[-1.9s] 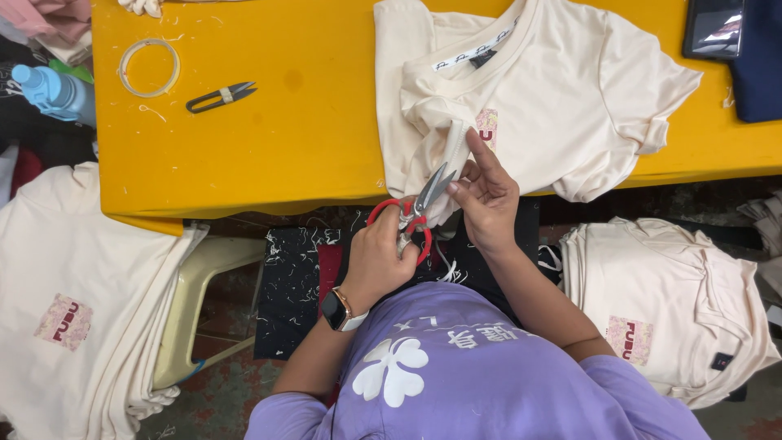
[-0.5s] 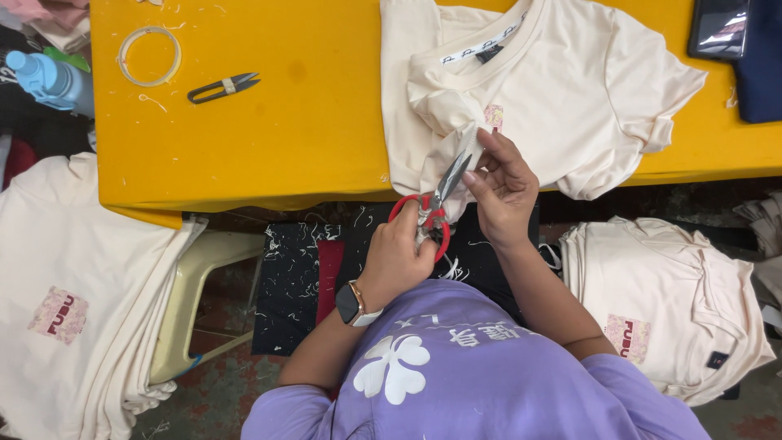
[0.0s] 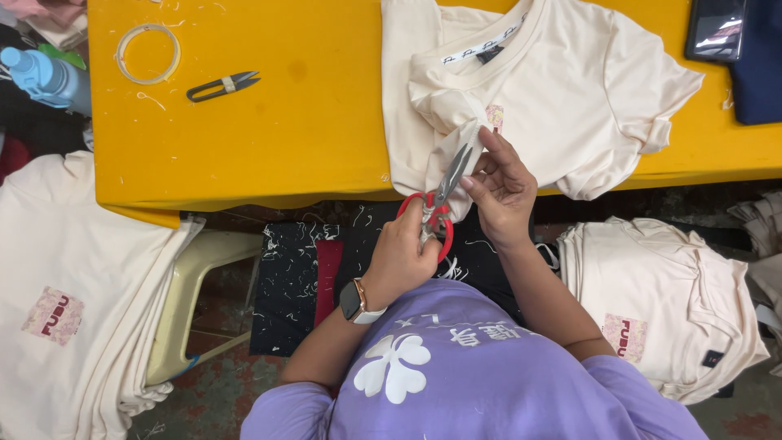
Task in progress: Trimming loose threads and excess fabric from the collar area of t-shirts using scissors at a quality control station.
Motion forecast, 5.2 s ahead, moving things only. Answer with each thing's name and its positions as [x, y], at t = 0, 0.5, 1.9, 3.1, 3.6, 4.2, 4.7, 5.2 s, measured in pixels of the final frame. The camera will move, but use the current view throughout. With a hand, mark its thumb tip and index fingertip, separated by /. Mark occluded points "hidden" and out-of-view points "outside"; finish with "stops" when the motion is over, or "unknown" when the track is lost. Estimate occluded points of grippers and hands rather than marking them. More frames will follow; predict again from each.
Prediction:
red-handled scissors: [439, 202] [426, 194] [432, 206] [250, 145] stops
cream t-shirt: [535, 95] [535, 94] [537, 97] [527, 103] [478, 105] [457, 88] [475, 84] [470, 97]
left hand: [430, 241]/[430, 213] [426, 233]/[429, 207] [422, 243]/[423, 212] [420, 195]/[406, 160] [355, 81]/[337, 39] outside [432, 201]/[420, 188] [376, 185]/[397, 177]
right hand: [462, 178]/[486, 133] [462, 179]/[491, 126] [457, 175]/[487, 128] [622, 130]/[621, 125] [741, 150]/[740, 173] outside [461, 188]/[458, 188] [672, 112]/[666, 121]

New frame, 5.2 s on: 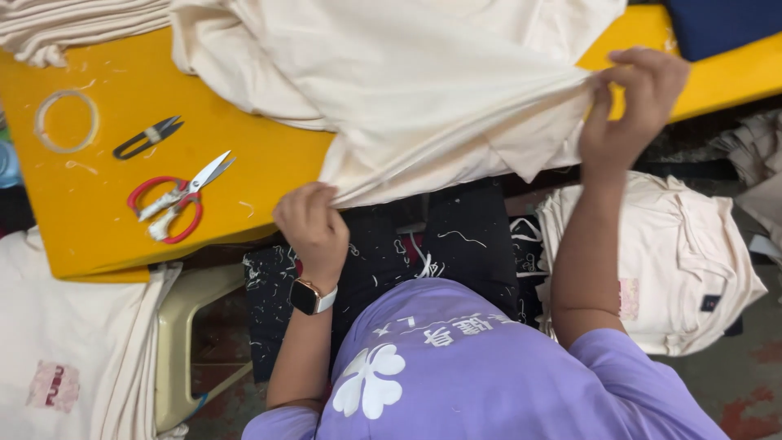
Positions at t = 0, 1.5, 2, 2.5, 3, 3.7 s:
red-handled scissors: [186, 193] [209, 192] [367, 201] [214, 171] [218, 188] [218, 188]
cream t-shirt: [409, 92] [450, 88] [447, 93] [408, 96] [414, 90] [410, 107]
left hand: [320, 208]/[338, 197] [211, 218]/[199, 197] [346, 208]/[358, 188] [224, 185]/[199, 178] [417, 210]/[422, 190] [199, 224]/[184, 217]
right hand: [595, 80]/[591, 90] [415, 186]/[421, 184] [419, 192]/[424, 191] [559, 164]/[565, 162] [639, 185]/[639, 186] [621, 161]/[611, 161]

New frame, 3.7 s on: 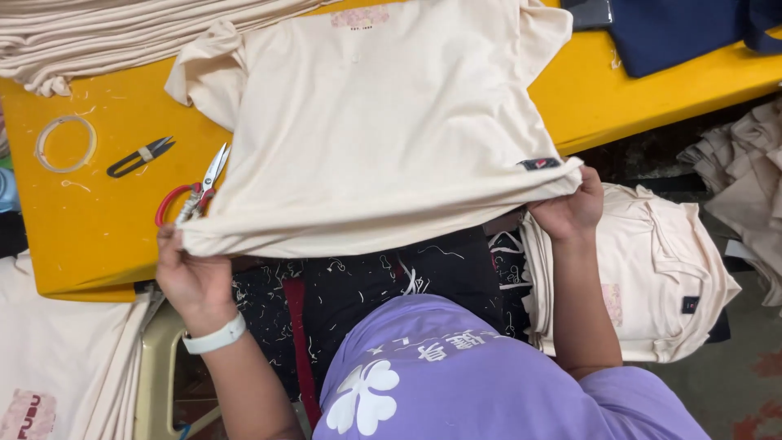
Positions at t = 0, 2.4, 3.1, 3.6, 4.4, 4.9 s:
red-handled scissors: [202, 192] [202, 192] [202, 192] [202, 192] [269, 202] [375, 181]
cream t-shirt: [385, 128] [426, 123] [392, 118] [423, 76] [394, 78] [398, 86]
left hand: [182, 235]/[167, 229] [262, 224]/[225, 203] [190, 201]/[171, 177] unknown
right hand: [574, 165]/[566, 165] [625, 138]/[608, 108] [637, 137]/[602, 157] [584, 158]/[605, 123] [418, 186]/[433, 150] [406, 189]/[419, 159]

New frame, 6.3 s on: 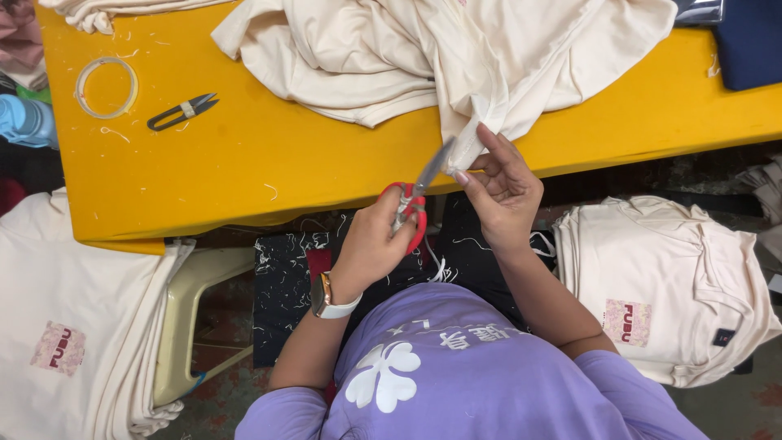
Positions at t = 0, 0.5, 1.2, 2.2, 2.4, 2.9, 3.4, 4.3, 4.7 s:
red-handled scissors: [415, 196] [435, 162] [404, 153] [423, 158] [404, 153] [395, 201] [394, 175] [416, 195] [412, 158]
left hand: [410, 222]/[414, 201] [442, 176]/[434, 164] [440, 171]/[425, 156] [430, 176]/[418, 157] [432, 177]/[417, 155] [383, 219]/[387, 192] [413, 195]/[404, 175] [416, 225]/[421, 198] [435, 176]/[423, 158]
right hand: [457, 174]/[485, 130] [454, 177]/[473, 139] [449, 183]/[464, 142] [447, 183]/[460, 141] [446, 184]/[460, 140] [453, 183]/[470, 135] [455, 180]/[475, 126] [460, 176]/[491, 118] [483, 152]/[486, 135]

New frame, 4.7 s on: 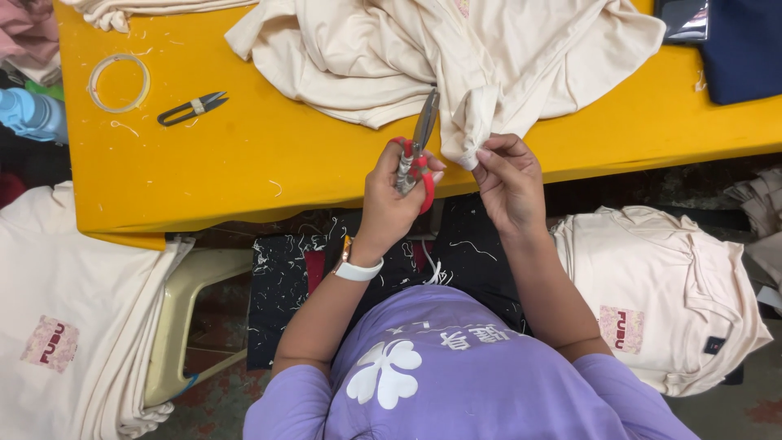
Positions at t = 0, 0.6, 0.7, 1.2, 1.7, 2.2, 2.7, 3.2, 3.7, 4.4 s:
red-handled scissors: [417, 155] [434, 146] [411, 142] [419, 145] [419, 159] [408, 185] [420, 195] [411, 173] [397, 149] [401, 214]
left hand: [438, 174]/[428, 156] [458, 154]/[443, 143] [453, 150]/[433, 136] [447, 154]/[433, 144] [444, 165]/[432, 155] [410, 200]/[402, 182] [410, 209]/[412, 199] [435, 181]/[424, 173] [431, 161]/[413, 150] [417, 228]/[402, 218]
right hand: [484, 154]/[487, 138] [472, 164]/[500, 121] [474, 164]/[503, 121] [470, 167]/[496, 122] [466, 171]/[490, 126] [469, 172]/[497, 125] [466, 172]/[495, 130] [465, 171]/[484, 131] [450, 186]/[477, 142] [450, 181]/[451, 138]

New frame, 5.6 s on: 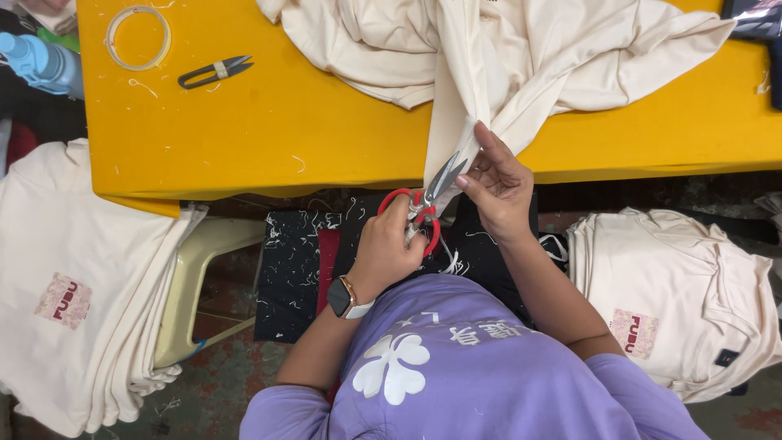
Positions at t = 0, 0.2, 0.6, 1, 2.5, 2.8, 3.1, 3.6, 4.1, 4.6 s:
red-handled scissors: [426, 202] [428, 202] [432, 205] [435, 205] [438, 206] [440, 206] [439, 207] [437, 208] [435, 204] [424, 178]
left hand: [417, 236]/[416, 210] [424, 234]/[423, 206] [417, 239]/[420, 213] [423, 239]/[427, 212] [429, 241]/[427, 212] [427, 242]/[429, 216] [430, 241]/[428, 214] [428, 243]/[428, 216] [429, 236]/[433, 214] [433, 206]/[424, 184]
right hand: [456, 180]/[482, 128] [456, 180]/[483, 129] [465, 174]/[486, 135] [469, 175]/[488, 137] [465, 180]/[486, 139] [470, 175]/[485, 143] [463, 182]/[486, 137] [466, 178]/[484, 140] [457, 182]/[480, 134] [446, 132]/[449, 88]

